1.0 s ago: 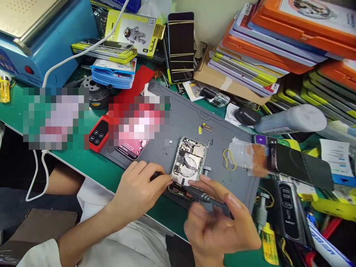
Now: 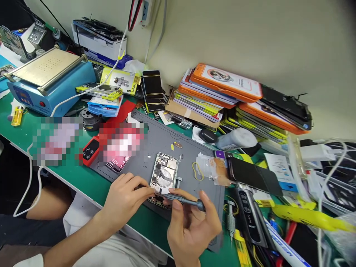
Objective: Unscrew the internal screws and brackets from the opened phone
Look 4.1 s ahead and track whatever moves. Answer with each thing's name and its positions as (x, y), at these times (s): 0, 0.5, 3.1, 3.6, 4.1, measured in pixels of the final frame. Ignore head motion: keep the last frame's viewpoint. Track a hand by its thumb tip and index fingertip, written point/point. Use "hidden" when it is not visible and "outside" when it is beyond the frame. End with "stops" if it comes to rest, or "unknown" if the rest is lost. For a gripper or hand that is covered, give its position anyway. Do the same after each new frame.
left hand: (152, 190)/(155, 191) (146, 182)/(150, 185) (140, 169)/(142, 172) (131, 172)/(143, 172) (132, 176)/(142, 175)
right hand: (173, 201)/(198, 191) (173, 192)/(172, 186) unknown

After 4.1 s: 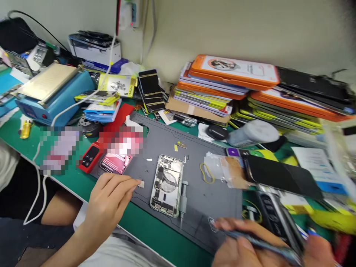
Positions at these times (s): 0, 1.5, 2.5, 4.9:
left hand: (130, 183)/(140, 181) (156, 214)/(161, 214) (152, 213)/(161, 204) (108, 205)/(110, 203)

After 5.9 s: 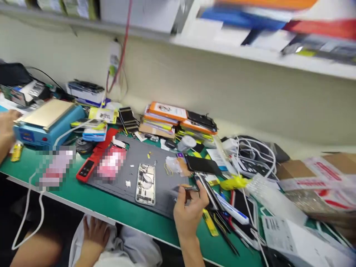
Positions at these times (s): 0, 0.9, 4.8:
gray precision screwdriver: (189, 188) (173, 185) hidden
left hand: (107, 229)/(109, 224) (144, 202)/(141, 196) (92, 188)/(109, 176)
right hand: (180, 190)/(197, 184) (181, 194)/(185, 184) unknown

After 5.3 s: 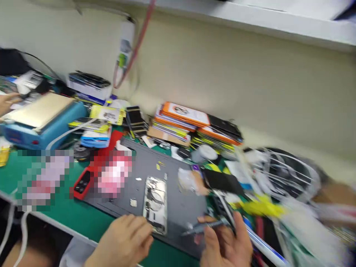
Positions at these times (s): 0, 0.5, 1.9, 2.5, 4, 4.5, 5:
gray precision screwdriver: hidden (245, 253) (174, 202) (174, 202) (174, 202) (172, 208) (194, 221)
opened phone: (155, 205) (165, 197) (165, 196) (167, 197) (163, 198) (160, 202) (161, 198)
left hand: (147, 234)/(153, 236) (148, 223)/(149, 213) (148, 222)/(152, 216) (149, 222)/(154, 216) (148, 225)/(152, 223) (151, 233)/(152, 227) (150, 232)/(154, 224)

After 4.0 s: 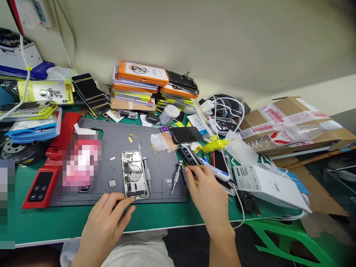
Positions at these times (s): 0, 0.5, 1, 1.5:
gray precision screwdriver: (147, 174) (148, 178) (166, 181) (154, 192)
right hand: (187, 168)/(185, 170) (144, 168)/(149, 171) (160, 183)/(172, 171) (150, 195)/(159, 182)

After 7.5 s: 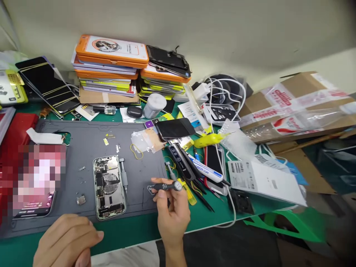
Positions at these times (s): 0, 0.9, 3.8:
gray precision screwdriver with dark cap: (166, 186) (171, 194) (145, 201)
left hand: (88, 243)/(100, 238) (88, 258)/(97, 266) (100, 227)/(96, 241)
right hand: (162, 190)/(162, 183) (157, 194)/(173, 187) (139, 202)/(148, 177)

